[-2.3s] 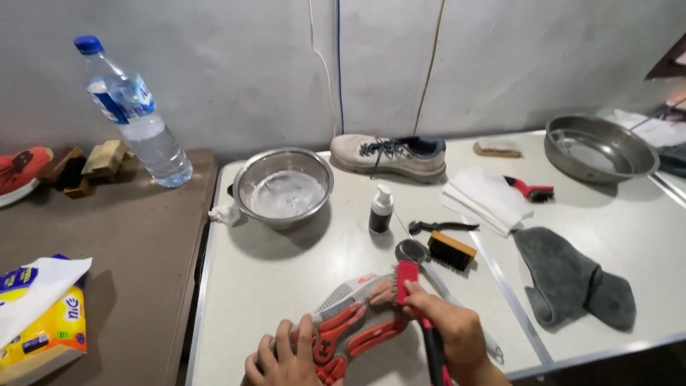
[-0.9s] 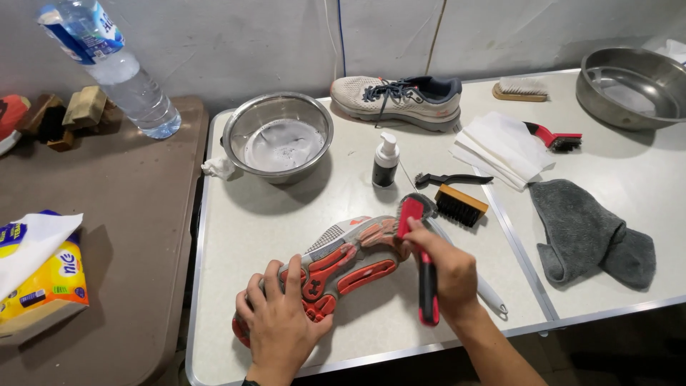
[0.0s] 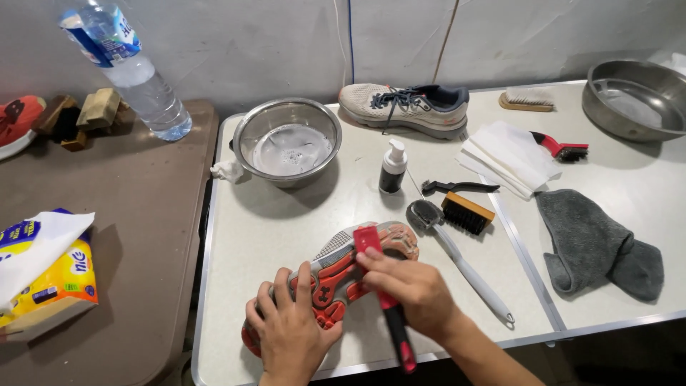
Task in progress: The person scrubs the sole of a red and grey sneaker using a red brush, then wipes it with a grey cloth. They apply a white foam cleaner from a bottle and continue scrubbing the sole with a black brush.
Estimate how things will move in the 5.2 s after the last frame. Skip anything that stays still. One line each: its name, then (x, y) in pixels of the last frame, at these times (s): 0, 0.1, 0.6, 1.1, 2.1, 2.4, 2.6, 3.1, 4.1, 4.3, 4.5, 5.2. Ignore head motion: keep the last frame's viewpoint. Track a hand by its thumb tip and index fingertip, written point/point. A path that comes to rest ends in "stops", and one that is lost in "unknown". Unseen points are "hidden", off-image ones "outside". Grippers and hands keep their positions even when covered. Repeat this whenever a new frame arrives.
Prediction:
grey sneaker with red and orange sole: (334, 281) (332, 278) (333, 282) (334, 283) (332, 283) (331, 280) (330, 282) (329, 281) (304, 279) (303, 276) (300, 275) (309, 284)
red brush with black grip: (386, 297) (410, 269) (395, 281) (393, 289) (380, 268) (399, 290) (385, 259) (402, 271) (457, 277) (442, 268) (437, 278) (433, 280)
grey cloth: (595, 244) (595, 244) (595, 244) (595, 244) (595, 244) (595, 244) (595, 244) (595, 244) (595, 244) (595, 244) (595, 244) (484, 236)
left hand: (339, 322)/(304, 267) (340, 322)/(304, 267) (345, 322)/(306, 268) (342, 321)/(306, 266) (343, 320)/(304, 266) (343, 318)/(305, 265) (342, 321)/(304, 267) (340, 318)/(300, 264) (302, 324)/(265, 261) (302, 324)/(265, 259) (302, 324)/(262, 258) (310, 326)/(272, 267)
right hand: (374, 285)/(364, 277) (398, 254)/(389, 246) (380, 266)/(375, 264) (377, 277)/(371, 269) (377, 249)/(363, 249) (393, 281)/(386, 278) (377, 249)/(372, 242) (394, 253)/(384, 251) (428, 269)/(432, 259) (424, 269)/(421, 259) (429, 278)/(418, 272) (513, 235)/(515, 216)

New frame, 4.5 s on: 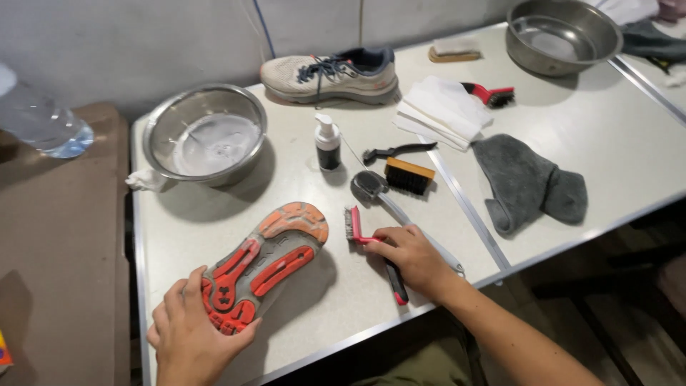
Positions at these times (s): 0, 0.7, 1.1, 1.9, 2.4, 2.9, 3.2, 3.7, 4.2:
grey sneaker with red and orange sole: (249, 277) (258, 284) (246, 297) (258, 284) stops
red brush with black grip: (382, 253) (398, 300) stops
grey cloth: (527, 184) (423, 201) (253, 249) (297, 234) (309, 231) (363, 231) (310, 210) (296, 224) (348, 270)
left hand: (259, 326)/(202, 268) (268, 326)/(213, 276) (270, 327)/(215, 275) (275, 323)/(223, 273) stops
right hand: (381, 252)/(370, 248) (448, 195)/(449, 176) (251, 267)/(239, 245) (315, 240)/(306, 220) (314, 223)/(314, 207) (379, 220)/(376, 210) (312, 225)/(311, 214) (310, 233)/(302, 221) (341, 237)/(339, 237)

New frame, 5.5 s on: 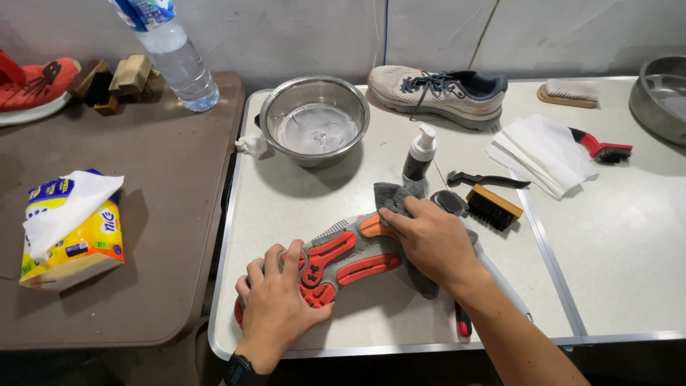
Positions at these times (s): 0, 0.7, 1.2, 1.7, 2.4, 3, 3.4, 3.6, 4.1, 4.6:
grey cloth: (399, 206) (421, 257) (418, 233) (416, 256) (432, 238) (408, 245) (420, 258) (415, 248) (399, 233) (390, 215)
right hand: (393, 222)/(385, 211) (424, 245)/(423, 249) (413, 232)/(401, 220) (420, 237)/(410, 226) (433, 235)/(423, 223) (397, 223)/(399, 223) (409, 217)/(403, 211) (417, 216)/(416, 209) (389, 224)/(388, 222) (381, 222)/(384, 224)

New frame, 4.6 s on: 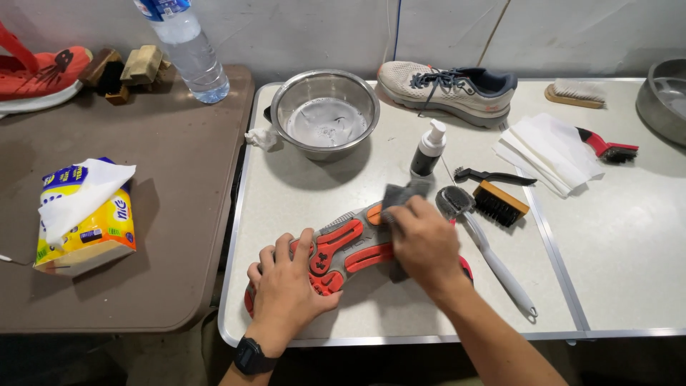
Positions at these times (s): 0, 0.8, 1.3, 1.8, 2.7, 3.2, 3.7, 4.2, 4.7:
grey cloth: (399, 209) (580, 240) stops
thin black brush: (494, 176) (494, 176) (494, 176) (494, 176) (429, 225) (400, 227) (392, 220) (459, 207) (444, 203)
left hand: (340, 296)/(311, 235) (332, 296)/(321, 218) (331, 282)/(338, 225) (331, 284)/(338, 226) (336, 289)/(340, 231) (337, 288)/(343, 233) (345, 290)/(343, 231) (344, 289)/(341, 232) (342, 284)/(340, 224)
right hand: (390, 215)/(393, 217) (521, 259)/(530, 235) (448, 266)/(454, 257) (508, 195)/(510, 184) (422, 231)/(422, 227) (393, 237)/(400, 233) (382, 235)/(404, 241) (482, 217)/(472, 223) (412, 150)/(426, 102)

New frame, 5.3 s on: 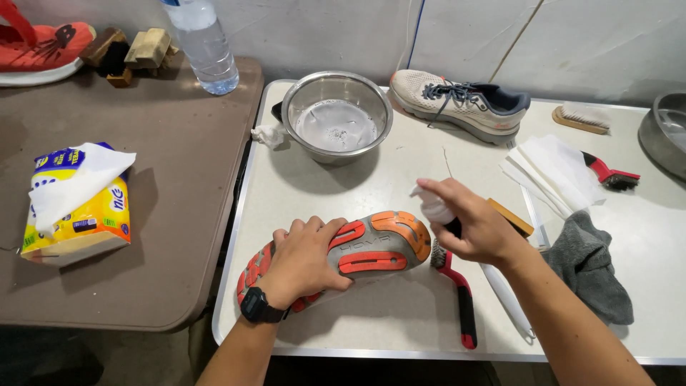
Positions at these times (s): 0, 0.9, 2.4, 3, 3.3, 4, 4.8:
thin black brush: (494, 232) (494, 232) (494, 232) (494, 232) (494, 232) (489, 216) (308, 117)
foam cleaner pump bottle: (442, 212) (429, 228) (450, 266) (474, 206) (458, 160) (449, 166) (449, 166)
left hand: (346, 284)/(342, 223) (346, 286)/(342, 224) (347, 286)/(343, 223) (346, 287)/(342, 225) (347, 289)/(343, 227) (352, 290)/(347, 232) (350, 293)/(347, 238)
right hand: (430, 227)/(418, 178) (423, 237)/(406, 209) (435, 275)/(419, 246) (455, 216)/(476, 163) (448, 155)/(483, 118) (479, 225)/(479, 215) (345, 127)/(341, 134)

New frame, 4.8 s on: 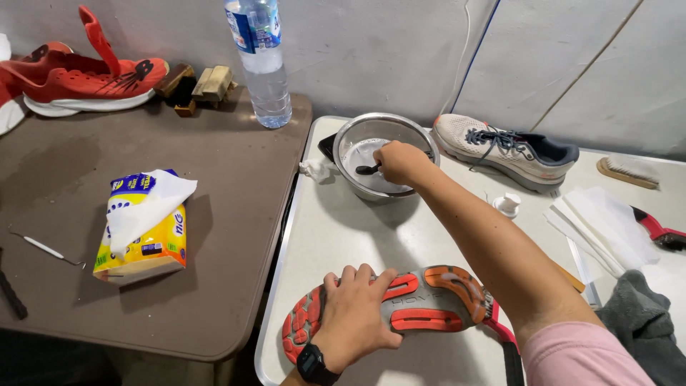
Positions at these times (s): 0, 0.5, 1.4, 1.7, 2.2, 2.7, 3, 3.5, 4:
grey sneaker with red and orange sole: (386, 307) (386, 305) (383, 308) (385, 310) (385, 315) (386, 312) (387, 314) (388, 319) (398, 337)
thin black brush: (382, 168) (416, 171) (559, 315) (537, 304) (552, 304) (558, 302) (562, 304) (615, 384) outside
left hand: (396, 337)/(393, 279) (396, 338)/(393, 275) (394, 339)/(392, 277) (393, 342)/(393, 280) (396, 345)/(393, 283) (399, 344)/(393, 281) (398, 346)/(392, 285) (412, 350)/(391, 286) (426, 363)/(378, 311)
right hand: (390, 166)/(385, 172) (416, 164)/(409, 169) (478, 288)/(481, 288) (458, 285)/(461, 295) (478, 280)/(499, 297) (472, 278)/(486, 294) (476, 274)/(491, 292) (517, 312)/(524, 313) (550, 288)/(539, 270)

